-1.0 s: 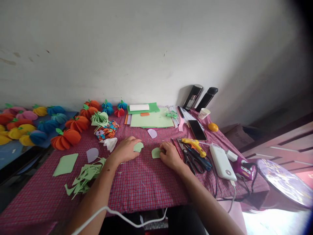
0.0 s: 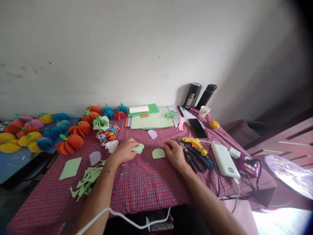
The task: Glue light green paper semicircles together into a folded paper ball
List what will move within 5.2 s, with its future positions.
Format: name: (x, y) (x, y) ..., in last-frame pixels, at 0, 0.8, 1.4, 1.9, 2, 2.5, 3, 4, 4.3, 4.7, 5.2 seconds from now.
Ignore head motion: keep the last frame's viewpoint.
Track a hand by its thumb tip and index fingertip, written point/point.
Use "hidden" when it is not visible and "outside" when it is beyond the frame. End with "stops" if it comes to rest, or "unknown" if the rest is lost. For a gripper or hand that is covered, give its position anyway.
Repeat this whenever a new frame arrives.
yellow hot glue gun: (195, 142) (194, 141) (194, 147) (185, 149) (184, 149) (177, 146) (185, 148) (188, 150) (174, 149) (166, 148) (165, 148)
left hand: (134, 151)/(140, 147) (137, 145)/(138, 148) (139, 144)/(141, 145) (140, 152)/(144, 148) (140, 153)/(144, 147) (154, 158)/(155, 144) (157, 156)/(161, 146) (153, 155)/(159, 146) (144, 148)/(150, 147) (145, 152)/(150, 153) (147, 154)/(154, 155)
right hand: (165, 145)/(162, 144) (197, 145)/(197, 146) (189, 158)/(188, 155) (183, 156)/(180, 158) (184, 157)/(180, 157) (176, 154)/(174, 151) (183, 156)/(182, 156) (186, 157)/(184, 158) (174, 156)/(174, 156) (168, 155)/(166, 154) (168, 154)/(164, 152)

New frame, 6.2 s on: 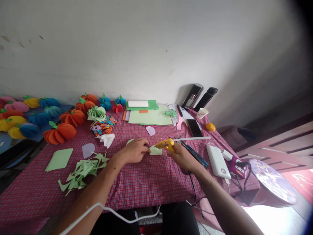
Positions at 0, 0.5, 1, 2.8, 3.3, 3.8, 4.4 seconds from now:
yellow hot glue gun: (166, 144) (171, 146) (173, 148) (163, 148) (163, 150) (167, 151) (170, 150)
right hand: (169, 151)/(167, 151) (173, 153)/(169, 150) (177, 156)/(171, 152) (166, 156)/(161, 153) (166, 158)/(164, 158) (171, 158)/(167, 157) (173, 158)/(165, 152)

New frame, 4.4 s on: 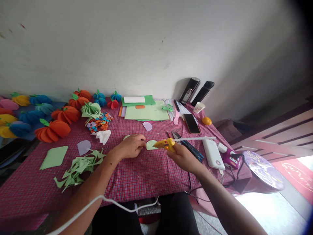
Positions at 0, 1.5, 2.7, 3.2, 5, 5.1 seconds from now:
yellow hot glue gun: (166, 144) (172, 142) (188, 139) stops
light green paper semicircle: hidden hidden (135, 141) (134, 141) (143, 163) (144, 162)
left hand: (142, 147)/(147, 149) (142, 146)/(147, 148) (131, 145)/(133, 140) (131, 146)/(133, 139) (141, 159)/(142, 162) (140, 158)/(142, 161)
right hand: (169, 152)/(162, 146) (175, 151)/(176, 151) (168, 143)/(166, 144) (139, 140)/(139, 140) (148, 126)/(147, 129) (151, 127)/(150, 130)

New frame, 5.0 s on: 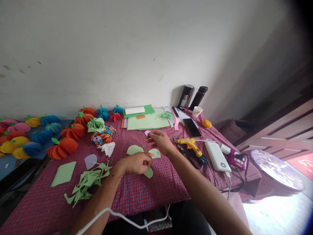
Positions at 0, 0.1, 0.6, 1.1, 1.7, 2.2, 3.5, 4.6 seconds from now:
red pencil: (172, 144) (172, 144) (172, 144) (172, 144) (172, 144) (172, 144) (172, 144) (163, 150)
light green paper semicircle: (148, 172) (149, 171) (153, 151) (155, 153) stops
left hand: (146, 168)/(147, 171) (145, 167)/(147, 169) (150, 149)/(152, 147) (150, 152)/(152, 149) (150, 152)/(152, 150) (150, 153)/(152, 151) (144, 157)/(152, 159) (147, 160)/(154, 162)
right hand: (149, 135)/(149, 137) (152, 136)/(151, 138) (157, 148)/(158, 152) (159, 149)/(160, 152) (158, 150)/(159, 153) (158, 150)/(159, 153) (161, 159)/(155, 156) (168, 156)/(169, 156)

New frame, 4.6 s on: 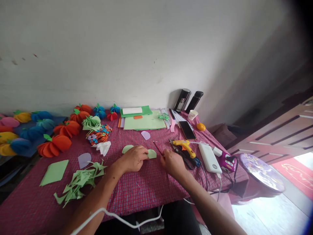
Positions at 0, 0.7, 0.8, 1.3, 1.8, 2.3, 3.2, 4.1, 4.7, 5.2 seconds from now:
red pencil: (159, 150) (153, 151) (153, 152) (159, 155) (152, 156) (150, 157) (164, 165) (164, 148) stops
left hand: (142, 160)/(149, 162) (142, 160)/(149, 162) (143, 160)/(149, 162) (143, 157)/(150, 158) (151, 146)/(152, 152) (151, 146)/(152, 151) (149, 146)/(152, 149) (133, 150)/(137, 146) (129, 158)/(130, 151) (135, 145)/(134, 147)
right hand: (163, 156)/(164, 157) (160, 162)/(158, 163) (160, 162)/(159, 162) (163, 161)/(161, 161) (155, 164)/(153, 163) (153, 166)/(151, 165) (170, 172)/(164, 167) (159, 155)/(156, 154) (159, 157)/(155, 155) (157, 155)/(156, 157)

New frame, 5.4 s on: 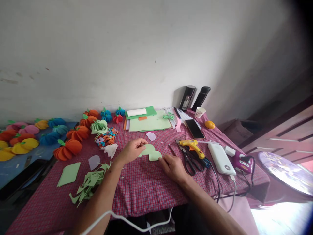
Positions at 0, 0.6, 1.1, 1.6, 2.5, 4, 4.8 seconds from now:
yellow hot glue gun: (192, 146) (192, 146) (193, 142) (178, 146) (166, 151) (165, 158) (161, 155)
light green paper semicircle: (149, 149) (151, 159) (142, 159) (141, 165) (142, 166) (142, 166) (142, 163)
left hand: (146, 147)/(148, 146) (146, 156)/(147, 157) (141, 155)/(145, 156) (142, 160)/(143, 164) (142, 160)/(145, 163) (142, 160)/(146, 164) (141, 158)/(147, 160)
right hand: (160, 158)/(164, 165) (180, 149)/(179, 149) (198, 149)/(198, 149) (176, 157)/(174, 154) (166, 158)/(162, 153) (166, 165)/(165, 165) (162, 162)/(159, 161)

